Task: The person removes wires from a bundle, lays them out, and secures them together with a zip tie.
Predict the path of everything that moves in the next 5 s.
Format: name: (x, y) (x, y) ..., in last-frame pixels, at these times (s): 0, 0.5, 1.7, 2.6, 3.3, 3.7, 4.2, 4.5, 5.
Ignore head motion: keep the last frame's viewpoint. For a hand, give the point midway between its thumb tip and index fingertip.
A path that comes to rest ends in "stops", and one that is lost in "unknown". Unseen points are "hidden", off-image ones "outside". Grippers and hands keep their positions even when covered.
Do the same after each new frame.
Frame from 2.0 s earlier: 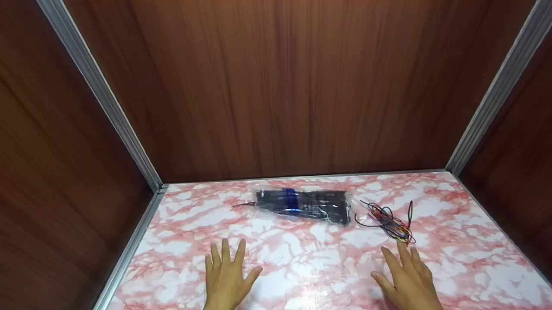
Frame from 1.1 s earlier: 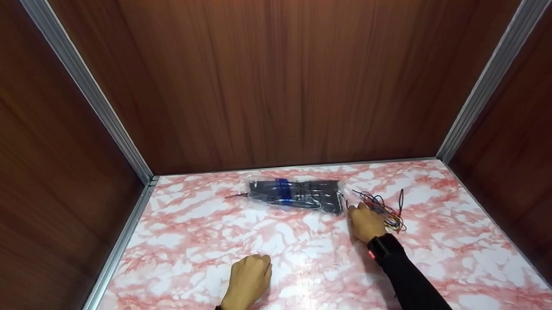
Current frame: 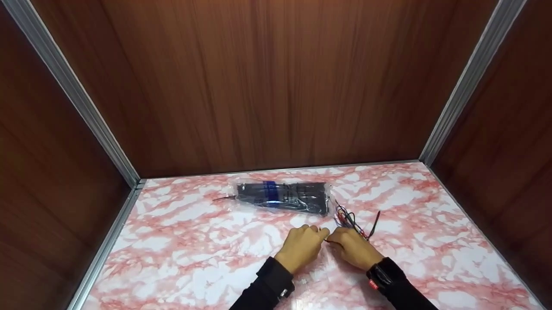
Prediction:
bundle of colored wires, mostly red and blue: (350, 221) (344, 217) (414, 212) (421, 211) stops
black wire: (332, 241) (323, 239) (320, 230) (295, 231) (295, 259) (294, 260) (296, 269) (299, 284) (302, 287)
left hand: (322, 234) (306, 241) unknown
right hand: (332, 240) (342, 237) (388, 217) (357, 239) (367, 251) (370, 254) (373, 254) (370, 253) (408, 227)

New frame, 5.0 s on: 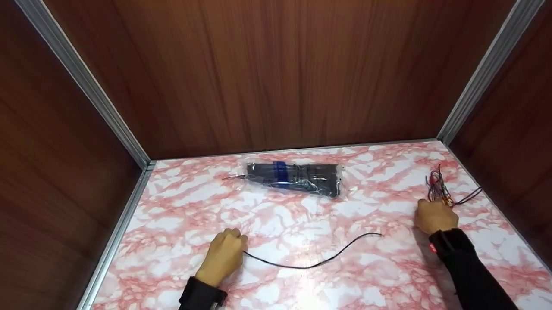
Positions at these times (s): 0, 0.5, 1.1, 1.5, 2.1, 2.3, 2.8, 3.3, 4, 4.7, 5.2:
bundle of colored wires, mostly red and blue: (440, 189) (415, 192) (383, 194) (375, 192) (366, 196) (365, 197) (381, 198) (383, 191) (376, 193) stops
black wire: hidden hidden hidden hidden (400, 208) (399, 207) (361, 226) (361, 223) (353, 228) (352, 227) (349, 226)
left hand: (244, 242) (270, 231) (314, 227) (340, 222) (357, 219) (354, 217) (350, 212) (338, 204) (325, 193) (330, 199) (319, 204)
right hand: (424, 208) (390, 199) (365, 212) (363, 213) (366, 218) (367, 222) (370, 219) (370, 214) stops

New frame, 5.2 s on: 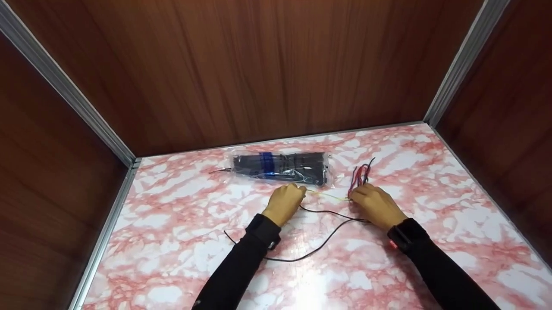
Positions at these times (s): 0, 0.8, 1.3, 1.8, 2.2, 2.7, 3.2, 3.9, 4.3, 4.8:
bundle of colored wires, mostly red and blue: (360, 177) (360, 181) (360, 181) (371, 186) (385, 180) (385, 182) (385, 182) (385, 182) (388, 179) (378, 183)
black wire: (336, 214) (330, 211) (323, 213) (306, 213) (298, 208) (294, 225) (297, 243) (300, 237) stops
thin yellow and green wires: (330, 195) (333, 198) (333, 198) (339, 207) (350, 191) (353, 191) (353, 191) (353, 191) (350, 190) (343, 199)
left hand: (305, 193) (288, 205) (271, 209) (242, 217) (227, 217) (219, 231) (222, 246) (233, 227) (275, 213) (311, 204)
right hand: (356, 196) (363, 220) (366, 218) (368, 209) (376, 198) (378, 213) (378, 227) (373, 214) (372, 196) (368, 205)

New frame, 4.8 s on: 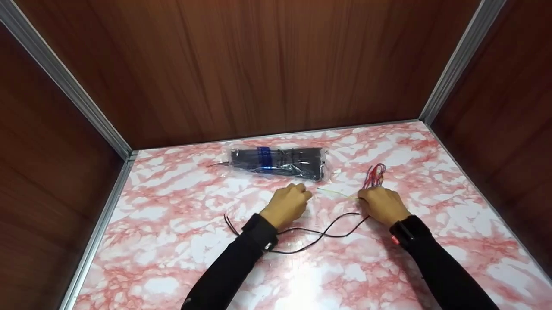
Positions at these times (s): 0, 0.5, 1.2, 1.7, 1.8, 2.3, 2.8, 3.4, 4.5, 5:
bundle of colored wires, mostly red and blue: (373, 178) (359, 180) (344, 173) (356, 162) (357, 161) (343, 180) (343, 172) (342, 176) (342, 183) (347, 188)
thin yellow and green wires: (339, 194) (332, 198) (323, 198) (318, 190) (318, 189) (316, 190) (317, 191) (316, 188) (312, 191) (307, 194)
left hand: (308, 198) (322, 195) (309, 194) (292, 193) (290, 193) (288, 188) (288, 191) (291, 192) (286, 195) (270, 196)
right hand: (364, 199) (344, 203) (341, 197) (351, 179) (351, 177) (340, 177) (347, 185) (353, 184) (366, 191) (379, 189)

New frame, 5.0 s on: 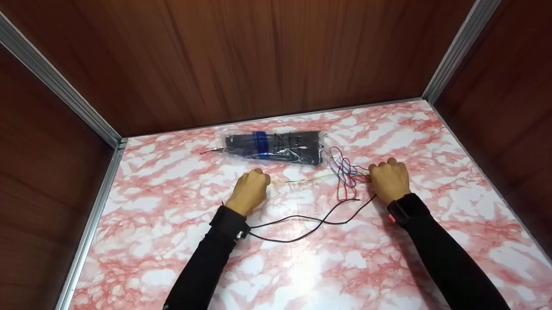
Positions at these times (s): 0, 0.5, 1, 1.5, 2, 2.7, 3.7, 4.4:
bundle of colored wires, mostly red and blue: (347, 173) (344, 168) (344, 164) (367, 156) (374, 162) stops
thin yellow and green wires: (305, 181) (307, 184) (302, 183) (298, 181) (290, 190) (277, 196) (294, 204) (292, 209)
left hand: (267, 184) (273, 186) (269, 186) (253, 183) (248, 190) (230, 185) (240, 209) (232, 211)
right hand: (380, 173) (360, 170) (351, 173) (373, 163) (337, 180) (332, 203) (351, 199) (358, 204)

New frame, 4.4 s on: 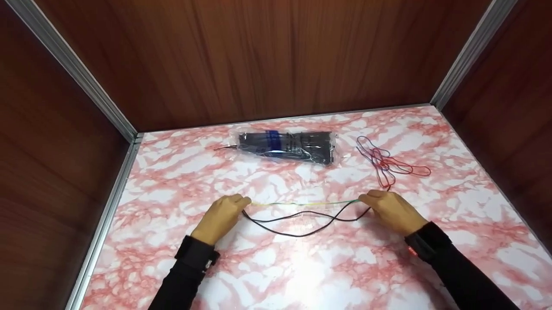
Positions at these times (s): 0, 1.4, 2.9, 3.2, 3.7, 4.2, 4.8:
bundle of colored wires, mostly red and blue: (385, 163) (385, 163) (385, 163) (384, 161) (381, 156) (361, 155) (352, 161)
left hand: (247, 204) (243, 211) (252, 212) (253, 209) (259, 209) (260, 207) (284, 194)
right hand: (369, 201) (381, 202) (385, 185) (386, 183) (389, 167) (374, 163) (342, 180)

